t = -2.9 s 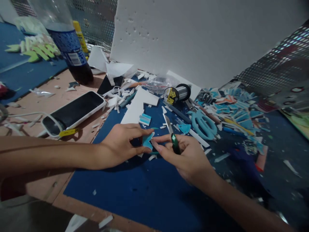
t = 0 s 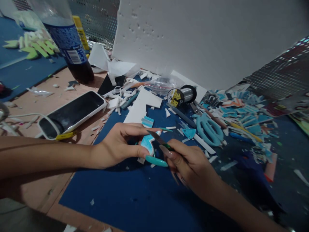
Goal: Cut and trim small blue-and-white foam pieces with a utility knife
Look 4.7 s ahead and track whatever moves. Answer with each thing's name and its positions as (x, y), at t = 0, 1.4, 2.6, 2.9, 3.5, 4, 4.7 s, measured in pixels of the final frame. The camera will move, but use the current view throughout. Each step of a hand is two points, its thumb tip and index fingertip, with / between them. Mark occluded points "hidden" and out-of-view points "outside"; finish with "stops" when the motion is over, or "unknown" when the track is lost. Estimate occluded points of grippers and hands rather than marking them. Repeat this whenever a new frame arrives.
blue-and-white V-shaped foam piece: (148, 143) (147, 143) (149, 151) (149, 152) (149, 152) (151, 153) (151, 155)
green-handled utility knife: (165, 145) (166, 145) (164, 153) (166, 150) (165, 149) (163, 150) (161, 155)
left hand: (154, 156)/(162, 130) (157, 154)/(163, 136) (155, 164)/(166, 136) (155, 166)/(166, 138) (154, 168)/(165, 135) (156, 167)/(166, 138) (154, 171)/(168, 141)
right hand: (164, 148)/(172, 164) (165, 147)/(173, 164) (163, 153)/(171, 168) (166, 150)/(169, 164) (166, 149)/(170, 165) (163, 151)/(159, 162) (160, 156)/(157, 167)

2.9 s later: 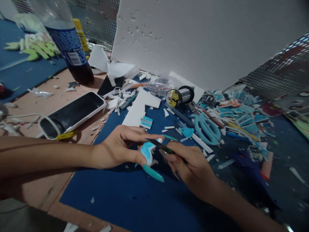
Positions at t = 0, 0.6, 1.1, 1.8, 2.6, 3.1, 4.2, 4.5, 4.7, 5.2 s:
blue-and-white V-shaped foam piece: (148, 150) (148, 149) (149, 151) (149, 152) (150, 144) (150, 147) (150, 142) (148, 147) stops
green-handled utility knife: (165, 148) (164, 147) (161, 148) (160, 153) (171, 143) (179, 140) (180, 131) (166, 149) (166, 152) (160, 154)
left hand: (153, 163)/(164, 136) (153, 165)/(163, 134) (154, 164)/(164, 136) (153, 168)/(166, 139) (156, 155)/(164, 134) (155, 156)/(163, 135) (155, 154)/(165, 131) (152, 161)/(165, 134) stops
right hand: (164, 149)/(167, 162) (164, 147)/(169, 162) (161, 150)/(158, 160) (158, 154)/(156, 165) (158, 153)/(151, 151) (159, 151)/(153, 156) (172, 137)/(168, 149) (161, 150)/(171, 165) (166, 151)/(166, 159) (162, 150)/(158, 156)

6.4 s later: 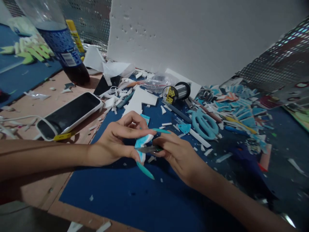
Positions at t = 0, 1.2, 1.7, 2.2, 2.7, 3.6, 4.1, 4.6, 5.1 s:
blue-and-white V-shaped foam piece: (141, 144) (144, 137) (146, 143) (149, 146) (148, 149) (153, 146) (154, 154) (152, 146) (151, 145)
green-handled utility knife: (155, 149) (166, 136) (157, 131) (163, 134) (165, 141) (168, 132) (166, 134) (169, 131) (169, 130)
left hand: (146, 161)/(156, 131) (149, 147)/(154, 126) (151, 151)/(156, 134) (153, 154)/(153, 137) (150, 161)/(149, 145) (150, 149)/(159, 137) (156, 158)/(144, 149) (153, 153)/(149, 134) (151, 154)/(156, 131)
right hand: (156, 146)/(152, 152) (165, 139)/(165, 152) (160, 137)/(154, 142) (155, 137)/(161, 146) (166, 139)/(171, 159) (152, 139)/(158, 142) (150, 142)/(159, 146) (152, 139)/(163, 148) (159, 134)/(161, 143)

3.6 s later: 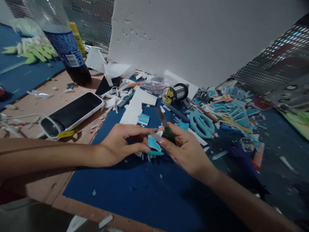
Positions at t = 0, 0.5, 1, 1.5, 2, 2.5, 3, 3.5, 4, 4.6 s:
blue-and-white V-shaped foam piece: (154, 143) (155, 150) (153, 142) (151, 141) (151, 141) (151, 136) (147, 134) (147, 138) (148, 141) (147, 143)
green-handled utility knife: (167, 129) (165, 131) (169, 128) (168, 128) (172, 127) (175, 126) (165, 138) (166, 134) (163, 136) (162, 139)
left hand: (150, 146)/(159, 134) (157, 153)/(144, 146) (153, 149)/(149, 131) (152, 150)/(157, 128) (150, 149)/(160, 127) (151, 144)/(157, 118) (149, 140)/(151, 131) (150, 143)/(150, 142) (150, 145)/(149, 145) (151, 148)/(146, 149)
right hand: (152, 136)/(158, 139) (151, 138)/(159, 143) (153, 136)/(163, 144) (159, 130)/(160, 140) (163, 130)/(162, 139) (159, 130)/(164, 139) (153, 140)/(167, 152) (167, 130)/(169, 148) (163, 132)/(170, 151) (162, 136)/(172, 154)

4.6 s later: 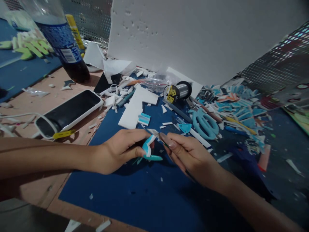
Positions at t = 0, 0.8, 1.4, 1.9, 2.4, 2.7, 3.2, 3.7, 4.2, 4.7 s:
green-handled utility knife: (163, 141) (165, 140) (162, 140) (161, 142) (166, 141) (172, 139) (168, 145) (174, 133) (163, 145) (161, 147)
left hand: (151, 152)/(146, 152) (152, 152)/(146, 152) (150, 152)/(138, 152) (151, 153)/(141, 154) (155, 153)/(142, 151) (150, 153)/(134, 152) (145, 151)/(137, 150) (152, 154)/(136, 153) (154, 159)/(142, 158) unknown
right hand: (164, 138)/(174, 158) (166, 136)/(174, 154) (163, 139)/(172, 156) (161, 140)/(171, 159) (167, 137)/(171, 157) (156, 146)/(151, 142) (153, 150)/(154, 158) (158, 141)/(160, 143) (163, 141)/(174, 162) (158, 145)/(171, 163)

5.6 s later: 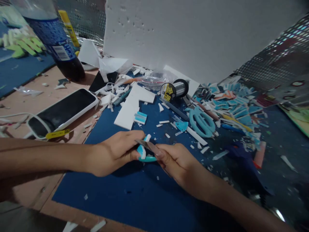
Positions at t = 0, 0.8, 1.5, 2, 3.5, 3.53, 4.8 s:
green-handled utility knife: (154, 151) (168, 141) (166, 141) (176, 125) (156, 138) stops
left hand: (144, 151)/(140, 154) (142, 148)/(133, 150) (142, 151)/(136, 151) (145, 153)/(132, 154) (147, 156)/(138, 146) (147, 157)/(138, 147) (145, 158)/(137, 150)
right hand: (152, 147)/(165, 167) (150, 147)/(146, 149) (149, 148)/(152, 153) (158, 124)/(167, 144) (158, 136)/(159, 147) stops

